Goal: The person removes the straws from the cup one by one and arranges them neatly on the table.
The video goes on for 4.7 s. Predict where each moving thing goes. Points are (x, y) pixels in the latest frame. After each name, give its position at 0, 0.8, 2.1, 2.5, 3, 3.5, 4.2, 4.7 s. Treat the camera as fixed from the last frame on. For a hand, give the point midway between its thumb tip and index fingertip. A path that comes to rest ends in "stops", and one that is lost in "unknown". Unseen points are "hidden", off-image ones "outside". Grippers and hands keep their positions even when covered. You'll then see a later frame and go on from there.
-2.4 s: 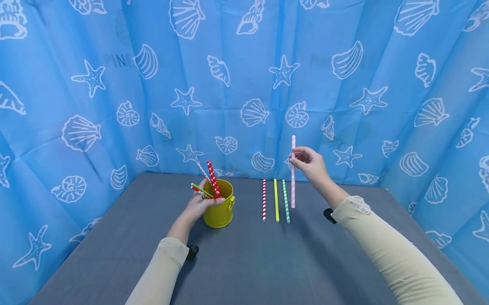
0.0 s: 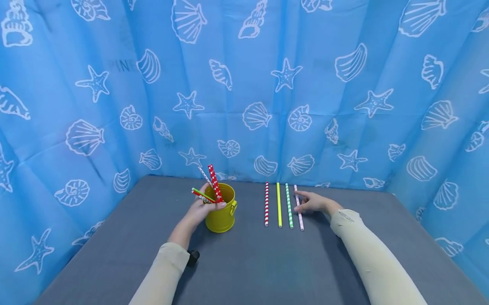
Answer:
pale pink patterned straw: (299, 208) (300, 209) (289, 205) stops
right hand: (300, 201) (301, 208) (300, 192) (279, 184) (256, 179) (233, 181) (216, 183) (223, 184)

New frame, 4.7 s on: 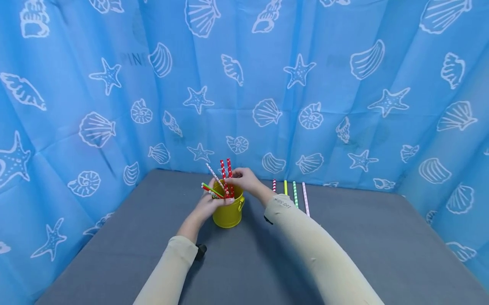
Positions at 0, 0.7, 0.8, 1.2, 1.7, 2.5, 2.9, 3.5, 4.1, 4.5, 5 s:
red straw with small white dots: (230, 178) (242, 178) (244, 178) (251, 177) (265, 171) (300, 172) (308, 179) (318, 189) (323, 201) (319, 205) (317, 207)
right hand: (231, 180) (243, 178) (246, 177) (257, 171) (276, 161) (309, 156) (312, 165) (319, 176) (322, 189) (319, 192) (314, 196)

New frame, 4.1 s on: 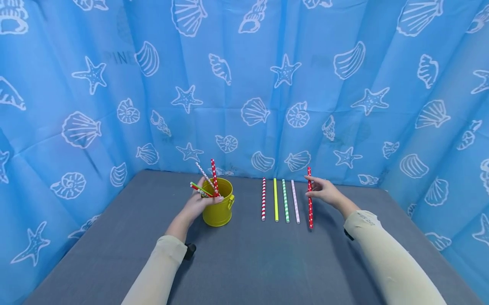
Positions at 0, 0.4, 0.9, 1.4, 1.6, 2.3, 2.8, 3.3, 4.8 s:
right hand: (309, 186) (307, 189) (302, 193) (306, 203) (307, 204) (308, 203) (308, 204) (308, 203) (260, 181)

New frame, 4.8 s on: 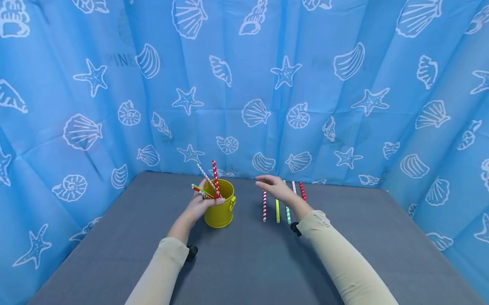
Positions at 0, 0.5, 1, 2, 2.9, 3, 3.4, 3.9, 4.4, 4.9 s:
red straw with bold white pattern: (216, 180) (216, 180) (216, 180) (228, 179) (250, 168) (257, 166) (282, 174) (297, 175) (307, 182) (314, 194)
right hand: (261, 182) (238, 178) (221, 177) (229, 178) (260, 157) (266, 154) (289, 150) (300, 161) (307, 171) (312, 182)

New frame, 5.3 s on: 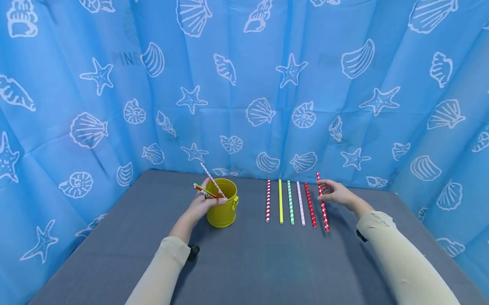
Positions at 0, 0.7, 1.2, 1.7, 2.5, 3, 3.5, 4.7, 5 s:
right hand: (321, 190) (318, 194) (318, 196) (321, 203) (324, 204) (323, 204) (326, 203) (276, 189) (254, 192)

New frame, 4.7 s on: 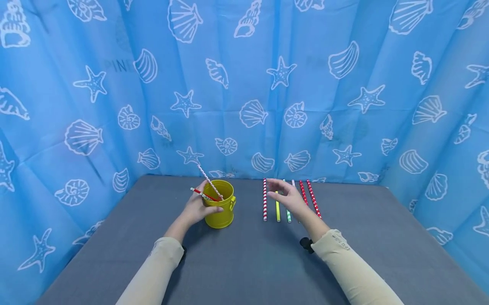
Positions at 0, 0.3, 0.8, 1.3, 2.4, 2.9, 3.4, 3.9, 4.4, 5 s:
thin solid red straw: (206, 197) (206, 197) (206, 197) (208, 198) (245, 179) (268, 194) (272, 223) (274, 253) (272, 264) (267, 263)
right hand: (271, 188) (250, 191) (223, 195) (221, 197) (259, 167) (278, 171) (274, 198) (270, 221) (268, 235) (268, 246)

